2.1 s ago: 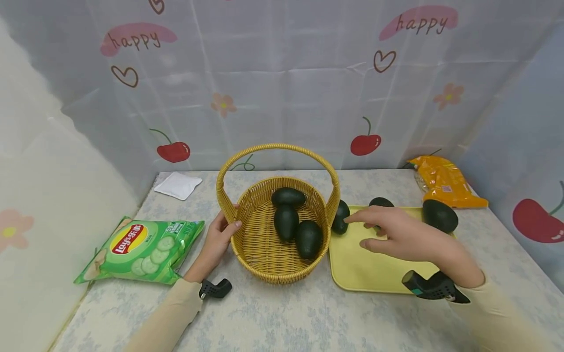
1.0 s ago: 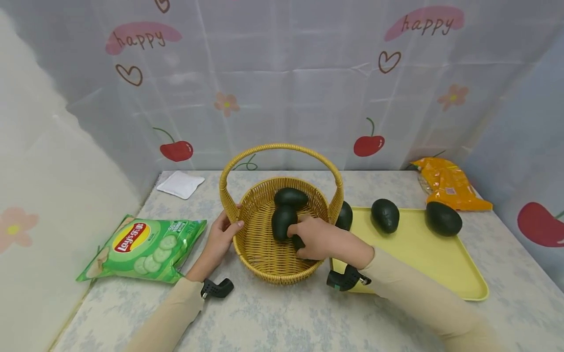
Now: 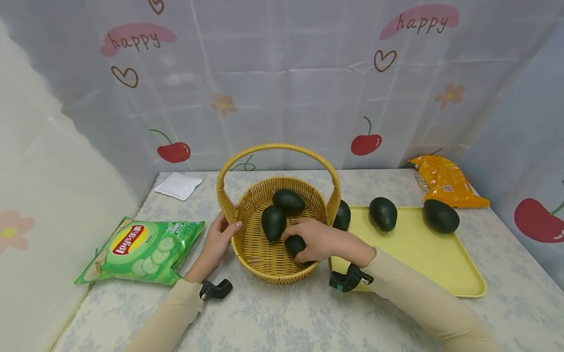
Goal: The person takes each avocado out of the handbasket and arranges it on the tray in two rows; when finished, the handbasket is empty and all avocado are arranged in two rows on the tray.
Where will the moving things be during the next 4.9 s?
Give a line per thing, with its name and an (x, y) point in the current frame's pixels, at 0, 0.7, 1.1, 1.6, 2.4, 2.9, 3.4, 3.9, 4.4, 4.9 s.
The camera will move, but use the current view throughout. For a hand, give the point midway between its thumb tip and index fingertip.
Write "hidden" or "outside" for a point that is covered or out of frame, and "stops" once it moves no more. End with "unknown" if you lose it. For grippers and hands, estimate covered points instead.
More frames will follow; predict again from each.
dark green avocado: (298, 246) (300, 243) (307, 243) (333, 243) (349, 257) (346, 259) (345, 254) (345, 258) (344, 266) (344, 266)
right hand: (293, 249) (294, 242) (305, 240) (333, 241) (348, 253) (343, 255) (346, 248) (345, 249) (349, 244) (346, 234)

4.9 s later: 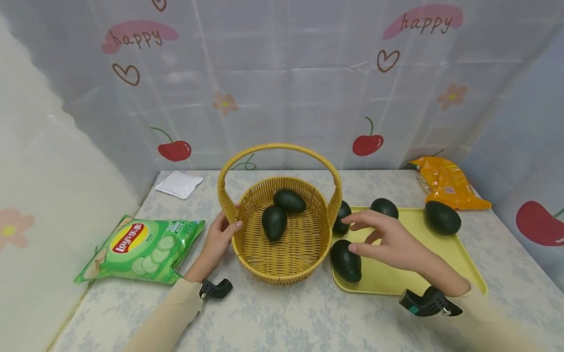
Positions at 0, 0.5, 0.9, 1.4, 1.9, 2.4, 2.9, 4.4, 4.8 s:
dark green avocado: (274, 223) (274, 223) (274, 223) (273, 222) (268, 228) (268, 228) (275, 228) (374, 238) (388, 243)
right hand: (347, 235) (298, 226) (275, 215) (266, 215) (259, 223) (258, 225) (265, 224) (369, 229) (384, 233)

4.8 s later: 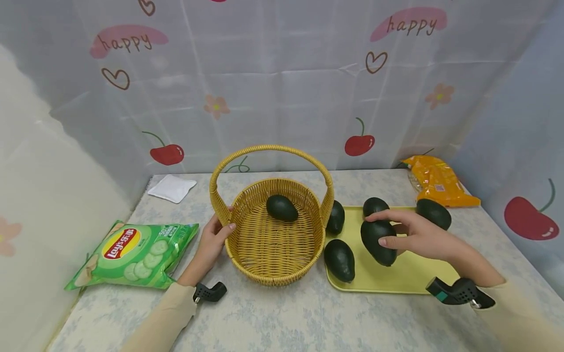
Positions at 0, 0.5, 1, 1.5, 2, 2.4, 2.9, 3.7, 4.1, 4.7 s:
dark green avocado: (379, 242) (384, 248) (386, 255) (387, 257) (388, 258) (388, 258) (389, 253) stops
right hand: (375, 231) (382, 236) (383, 243) (382, 248) (383, 248) (383, 245) (388, 241) (366, 229) (322, 236) (268, 213)

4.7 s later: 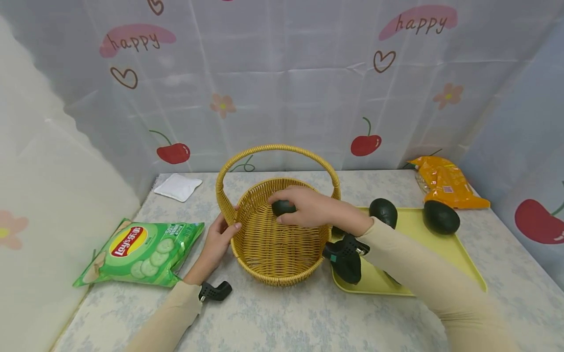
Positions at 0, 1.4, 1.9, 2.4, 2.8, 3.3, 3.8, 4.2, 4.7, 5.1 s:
dark green avocado: (285, 207) (285, 210) (284, 212) (283, 215) (286, 224) (300, 227) (328, 230) (363, 233) (425, 236) (451, 249)
right hand: (274, 213) (276, 209) (276, 211) (274, 214) (276, 223) (291, 228) (320, 231) (354, 233) (420, 229) (444, 241)

